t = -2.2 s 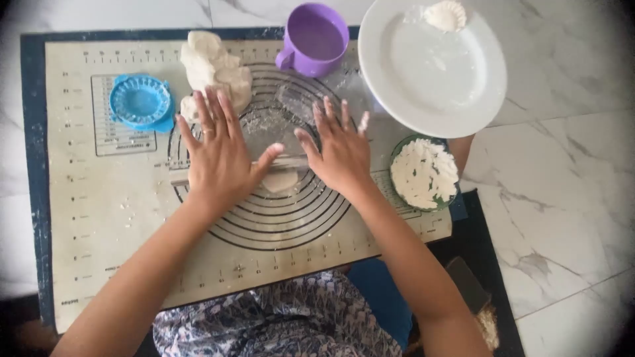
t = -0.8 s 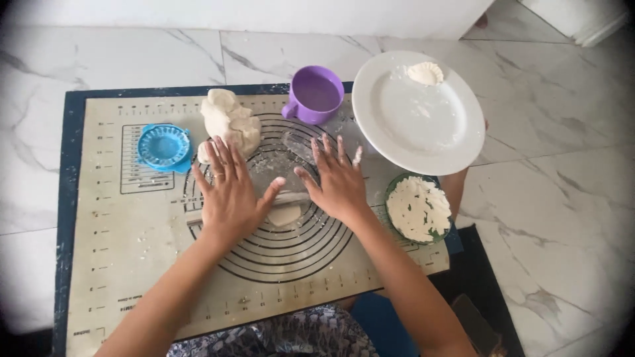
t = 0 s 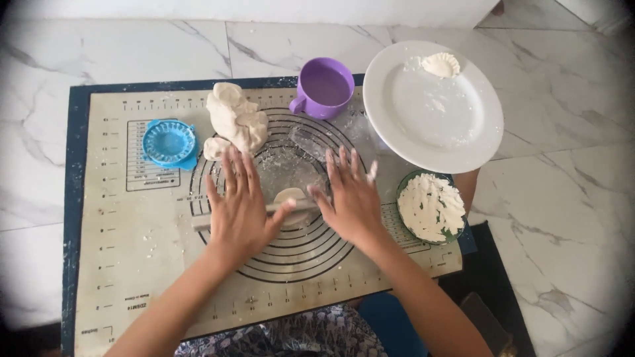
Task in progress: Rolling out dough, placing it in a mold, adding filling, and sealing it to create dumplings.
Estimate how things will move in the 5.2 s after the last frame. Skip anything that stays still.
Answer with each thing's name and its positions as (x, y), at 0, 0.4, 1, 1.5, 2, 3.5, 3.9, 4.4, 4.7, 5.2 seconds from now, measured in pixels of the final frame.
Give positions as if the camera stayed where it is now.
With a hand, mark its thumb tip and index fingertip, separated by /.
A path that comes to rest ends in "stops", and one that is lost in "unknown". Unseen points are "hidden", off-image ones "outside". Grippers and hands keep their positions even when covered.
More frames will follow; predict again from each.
metal rolling pin: (281, 208) (281, 194) (282, 198) (280, 214) (280, 199) (281, 223) (279, 196) (281, 225) (281, 210) (281, 216)
left hand: (295, 196)/(249, 153) (292, 170)/(246, 127) (295, 178)/(254, 130) (304, 222)/(253, 167) (297, 186)/(254, 135) (305, 237)/(256, 185) (295, 179)/(259, 126) (303, 243)/(256, 186) (299, 208)/(256, 150) (303, 224)/(252, 168)
right hand: (310, 185)/(329, 152) (307, 159)/(329, 129) (308, 167)/(328, 139) (314, 199)/(331, 164) (305, 167)/(325, 138) (316, 213)/(330, 180) (307, 160)/(322, 132) (316, 212)/(328, 177) (308, 178)/(322, 150) (311, 195)/(326, 165)

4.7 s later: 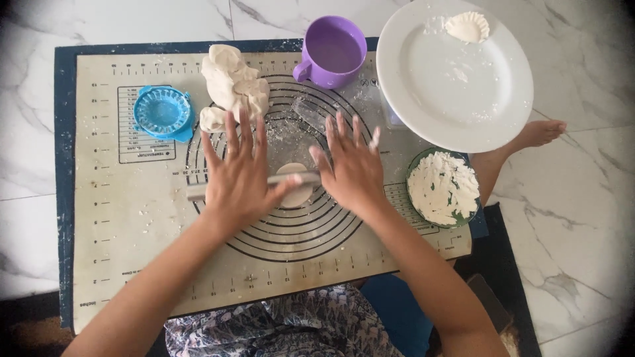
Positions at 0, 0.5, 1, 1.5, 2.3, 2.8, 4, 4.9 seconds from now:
metal rolling pin: (285, 181) (284, 188) (283, 170) (284, 197) (282, 180) stops
left hand: (303, 179)/(258, 117) (307, 196)/(254, 136) (300, 155)/(252, 97) (307, 212)/(260, 156) (302, 172)/(250, 116) (306, 172)/(256, 116) (288, 132)/(236, 83) (301, 149)/(244, 88)
right hand: (313, 149)/(329, 119) (317, 166)/(332, 135) (310, 130)/(329, 98) (321, 183)/(329, 150) (319, 153)/(322, 127) (317, 153)/(323, 125) (301, 138)/(319, 98) (304, 143)/(326, 100)

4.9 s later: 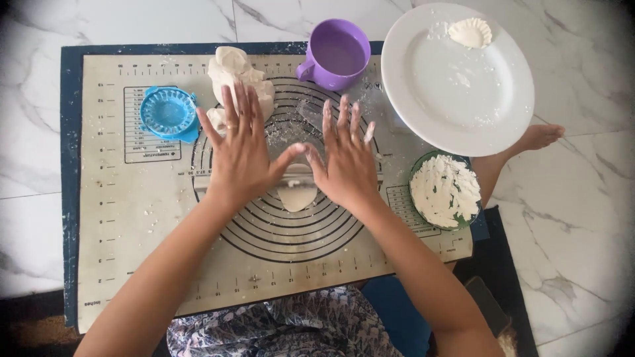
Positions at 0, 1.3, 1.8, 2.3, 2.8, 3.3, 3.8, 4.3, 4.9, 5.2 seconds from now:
metal rolling pin: (288, 179) (293, 196) (292, 188) (292, 192) (291, 175) (292, 185) (289, 174) (270, 144) stops
left hand: (303, 149)/(248, 88) (304, 178)/(255, 125) (306, 170)/(257, 113) (305, 178)/(259, 121) (295, 137)/(246, 87) (297, 184)/(297, 154) (300, 181)/(294, 167) (275, 151)/(273, 138) (266, 143)/(266, 145) (262, 134)/(258, 134)
right hand: (307, 143)/(328, 101) (312, 179)/(329, 141) (310, 164)/(330, 123) (306, 175)/(331, 129) (310, 135)/(339, 96) (322, 198)/(330, 178) (321, 182)/(324, 164) (299, 150)/(302, 133) stops

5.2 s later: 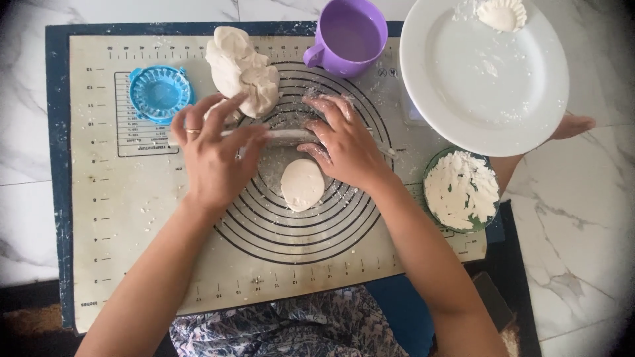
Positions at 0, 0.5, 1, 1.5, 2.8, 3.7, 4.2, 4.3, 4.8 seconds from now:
metal rolling pin: (272, 135) (271, 143) (267, 56) (228, 78) (285, 99) (288, 99) (293, 103) stops
clear plastic knife: hidden hidden (347, 125) (341, 127) (333, 113) (300, 143) (328, 132) (306, 147) (320, 137)
left hand: (266, 127)/(261, 127) (289, 163)/(274, 117) (243, 123)/(233, 116) (216, 113)/(239, 104) (246, 132)/(264, 128) (247, 141)/(263, 124) (250, 143)/(270, 126) (247, 139)/(265, 120) (245, 142)/(264, 125)
right hand: (304, 147)/(308, 127) (307, 150)/(311, 132) (353, 103)/(353, 99) (339, 129)/(338, 119) (317, 99)/(311, 111) (285, 139)/(282, 148) (310, 118)/(301, 126) (284, 141)/(285, 152) (297, 126)/(297, 137)

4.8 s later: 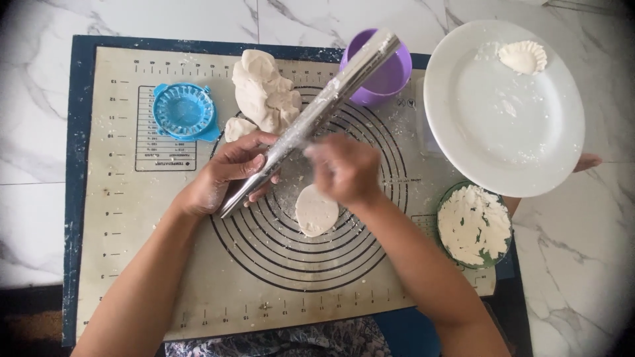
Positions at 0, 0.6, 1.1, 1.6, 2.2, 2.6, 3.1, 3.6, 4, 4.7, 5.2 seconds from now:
metal rolling pin: (308, 123) (307, 120) (308, 122) (305, 121) (300, 115) (304, 118) (299, 113) (299, 117) (300, 108) (312, 99) (315, 96)
clear plastic knife: (335, 159) (320, 165) (328, 165) (333, 158) (317, 164) (356, 124) (353, 125) (336, 147) (311, 163) (318, 159) (314, 157)
left hand: (259, 158)/(279, 142) (263, 161)/(278, 140) (271, 169)/(284, 138) (272, 178)/(284, 134) (270, 187)/(277, 130) (274, 191)/(281, 133) (269, 190)/(275, 128) (265, 189)/(276, 134) (274, 178)/(271, 127) (266, 169)/(270, 132) (254, 148)/(266, 127)
right hand: (313, 146)/(312, 157) (302, 156)/(302, 168) (304, 154)/(303, 165) (310, 144)/(309, 153) (293, 156)/(291, 166) (345, 111)/(344, 129) (345, 113)/(339, 124) (318, 132)/(312, 141) (287, 157)/(288, 162) (306, 147)/(302, 161) (298, 149)/(295, 161)

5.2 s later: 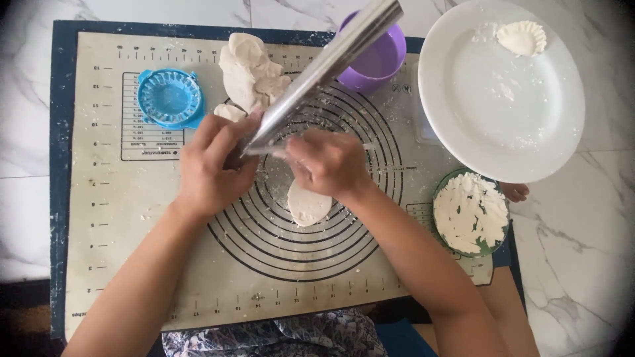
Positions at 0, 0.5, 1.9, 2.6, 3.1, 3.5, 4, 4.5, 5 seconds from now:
metal rolling pin: (309, 85) (286, 73) (263, 146) (264, 153) stops
flat round dough wrapper: (310, 200) (310, 200) (310, 200) (313, 199) (314, 203) (307, 190) (289, 150) (307, 125) (319, 114)
clear plastic knife: (309, 149) (311, 127) (335, 162) (338, 180) (335, 189) stops
left hand: (247, 141)/(258, 119) (236, 132)/(243, 104) (242, 153)/(250, 130) (312, 198)/(308, 172) (308, 196)/(302, 186) (294, 179)/(292, 174) (228, 118)/(215, 101) (198, 109)/(138, 74) (155, 89)/(145, 90)
right hand: (293, 141)/(289, 153) (301, 127)/(305, 119) (355, 163)/(339, 157) (338, 180)/(336, 182) (338, 194)/(334, 193) (334, 188)/(327, 182) (291, 150)/(288, 137) (307, 129)/(306, 108) (325, 113)/(324, 90)

